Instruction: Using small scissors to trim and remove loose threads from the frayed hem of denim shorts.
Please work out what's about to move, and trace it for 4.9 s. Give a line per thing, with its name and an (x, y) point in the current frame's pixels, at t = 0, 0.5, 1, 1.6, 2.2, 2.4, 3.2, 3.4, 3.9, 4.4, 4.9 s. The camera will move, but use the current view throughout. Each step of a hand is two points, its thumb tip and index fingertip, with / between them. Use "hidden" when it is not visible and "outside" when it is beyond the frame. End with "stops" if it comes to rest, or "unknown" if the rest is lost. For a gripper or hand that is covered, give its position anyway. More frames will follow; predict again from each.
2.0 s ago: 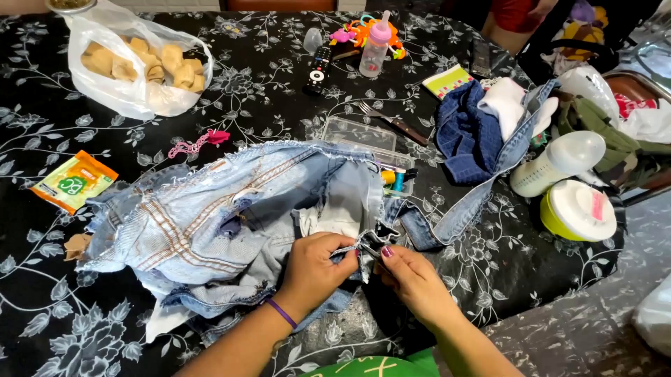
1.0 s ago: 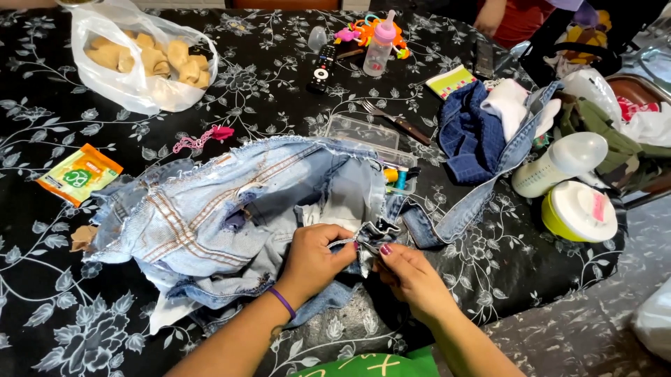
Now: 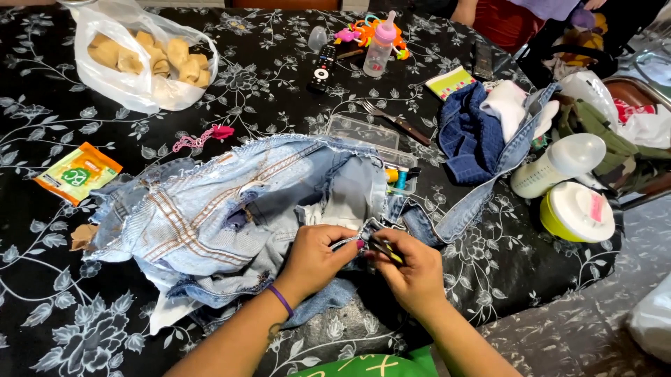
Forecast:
small yellow thread scissors: (386, 252) (378, 240) (385, 235) (370, 243) (367, 238) (367, 237) (366, 237) (366, 236) (363, 235) (369, 237) (371, 235)
left hand: (358, 242)/(359, 237) (356, 239)/(364, 238) (353, 234)/(356, 237) (354, 236)/(354, 232) (352, 236)/(355, 231) (352, 235)/(355, 231) (348, 229)/(354, 229) (351, 232)/(358, 233) stops
right hand: (374, 255)/(376, 238) (372, 241)/(368, 234) (394, 245)/(387, 240) (375, 251)/(389, 259) (369, 244)/(383, 255) (369, 243)/(383, 252) (374, 241)/(376, 253) (373, 239)/(375, 250) (368, 238)/(374, 243) (376, 239)/(376, 249) (376, 238)/(375, 249)

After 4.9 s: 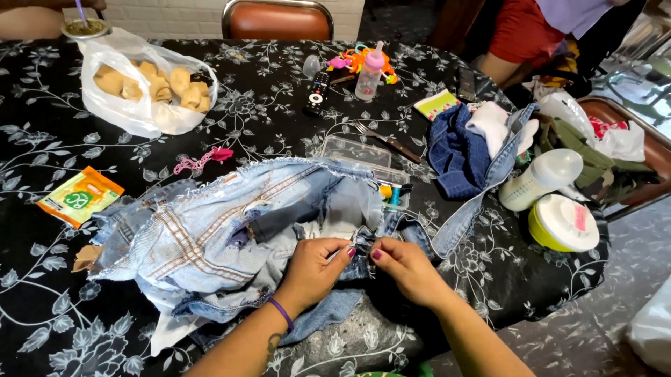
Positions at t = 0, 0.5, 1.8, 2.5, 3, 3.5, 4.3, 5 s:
right hand: (372, 252)/(371, 263) (373, 254)/(376, 262) (375, 261)/(382, 262) (370, 258)/(377, 265) (374, 258)/(381, 268) (375, 268)/(378, 271) (367, 265)/(367, 271) (374, 259)/(375, 279)

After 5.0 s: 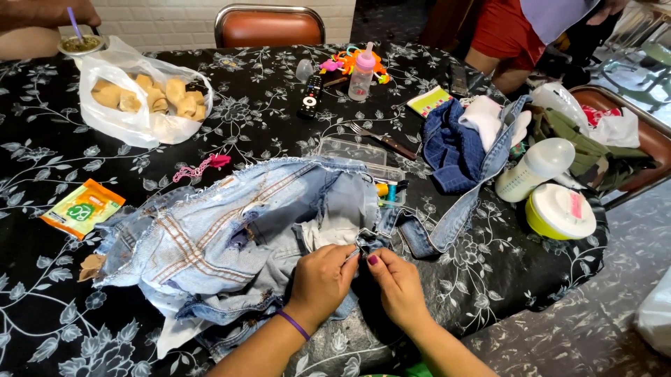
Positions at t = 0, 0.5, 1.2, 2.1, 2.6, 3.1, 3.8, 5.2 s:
small yellow thread scissors: (367, 256) (395, 250) (411, 229) (371, 269) (361, 266) (361, 266) (367, 280) (389, 271)
left hand: (356, 256)/(354, 247) (353, 248)/(354, 243) (357, 255)/(361, 262) (344, 253)/(345, 244) (352, 268)/(352, 263) (357, 272)/(356, 265) (364, 283)/(362, 271) (349, 281)/(348, 284)
right hand: (372, 257)/(374, 276) (376, 259)/(387, 261) (400, 234)/(399, 238) (378, 279)/(371, 277) (368, 268)/(369, 282) (368, 267)/(370, 287) (375, 281)/(379, 301) (371, 281)/(372, 275)

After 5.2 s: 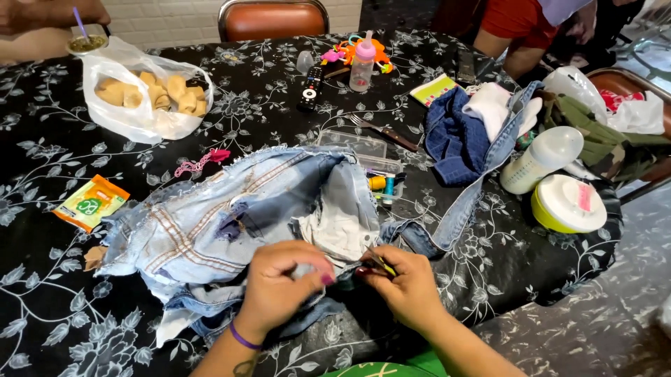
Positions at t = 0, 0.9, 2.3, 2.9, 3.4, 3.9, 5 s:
small yellow thread scissors: (381, 264) (382, 270) (369, 259) (351, 256) (352, 258) (351, 261) (388, 248)
left hand: (333, 274)/(332, 277) (338, 255)/(343, 249) (331, 263)/(346, 246) (330, 267)/(347, 251) (330, 267)/(347, 250) (332, 265)/(345, 236) (339, 266)/(338, 234)
right hand: (362, 273)/(363, 267) (353, 282)/(359, 250) (371, 260)/(381, 276) (352, 259)/(368, 276) (354, 261)/(370, 276) (352, 262)/(365, 274) (366, 255)/(363, 233)

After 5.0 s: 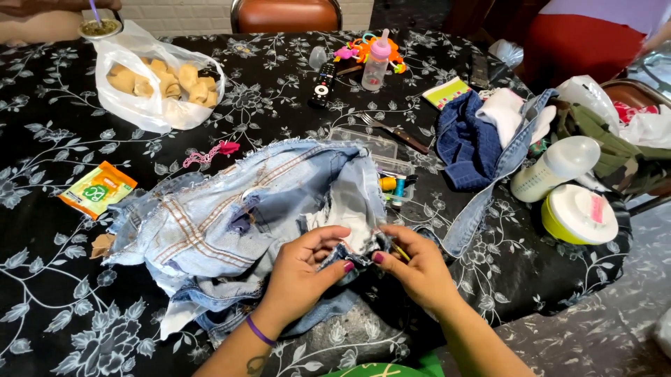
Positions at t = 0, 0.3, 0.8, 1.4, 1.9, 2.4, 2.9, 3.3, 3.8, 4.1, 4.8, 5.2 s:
light blue frayed denim shorts: (254, 227) (258, 222) (267, 229) (260, 239) (270, 235) (235, 239) (227, 260) (249, 254) (235, 275) (236, 274) (281, 266) (272, 265)
small yellow thread scissors: (398, 250) (435, 233) (493, 220) (418, 236) (396, 166) (445, 222) (419, 256) (455, 239) (459, 219) (294, 352) (376, 259) (372, 267)
long denim waistband strip: (485, 193) (489, 191) (500, 178) (493, 183) stops
left hand: (349, 266)/(349, 234) (331, 245)/(328, 230) (310, 232)/(302, 222) (316, 325)/(313, 285) (139, 217)/(146, 199) (145, 329)/(165, 314) (103, 374)/(124, 343) outside (48, 359)/(17, 349) (70, 316)/(24, 322) (157, 298)/(146, 304) (226, 354)/(222, 332)
right hand: (376, 257)/(373, 234) (415, 238)/(410, 236) (477, 218)/(490, 197) (398, 236)/(398, 234) (365, 170)/(369, 160) (441, 234)/(430, 215) (416, 249)/(411, 241) (446, 240)/(449, 230) (433, 238)/(447, 225) outside/(270, 318) (355, 274)/(330, 273) (343, 289)/(367, 297)

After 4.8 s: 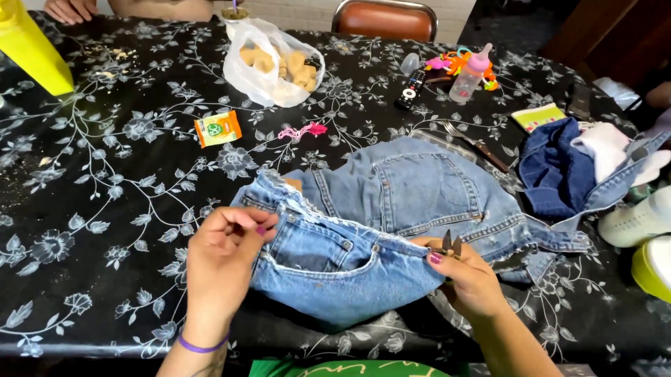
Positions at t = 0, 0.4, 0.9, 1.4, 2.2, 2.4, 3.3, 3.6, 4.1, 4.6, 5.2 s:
small yellow thread scissors: (451, 248) (448, 253) (451, 273) (463, 257) (447, 256) (461, 242) (417, 267) (435, 255) (355, 336) (413, 295) (420, 288)
left hand: (260, 229)/(254, 229) (309, 288)/(310, 269) (316, 270)/(317, 244) (333, 273)/(328, 269) (345, 271)/(346, 277) (354, 271)/(351, 269) (362, 257)/(359, 263) (344, 262)/(365, 251) (334, 288)/(316, 287) (327, 283)/(295, 269) (341, 287)/(330, 259)
right hand: (428, 257)/(401, 252) (416, 266)/(436, 280) (409, 282)/(444, 292) (423, 267)/(460, 280) (412, 257)/(442, 268) (425, 235)/(446, 249) (389, 267)/(398, 251) (418, 241)/(409, 249) (363, 319)/(360, 315) (391, 299)/(401, 281) (392, 287)/(402, 289)

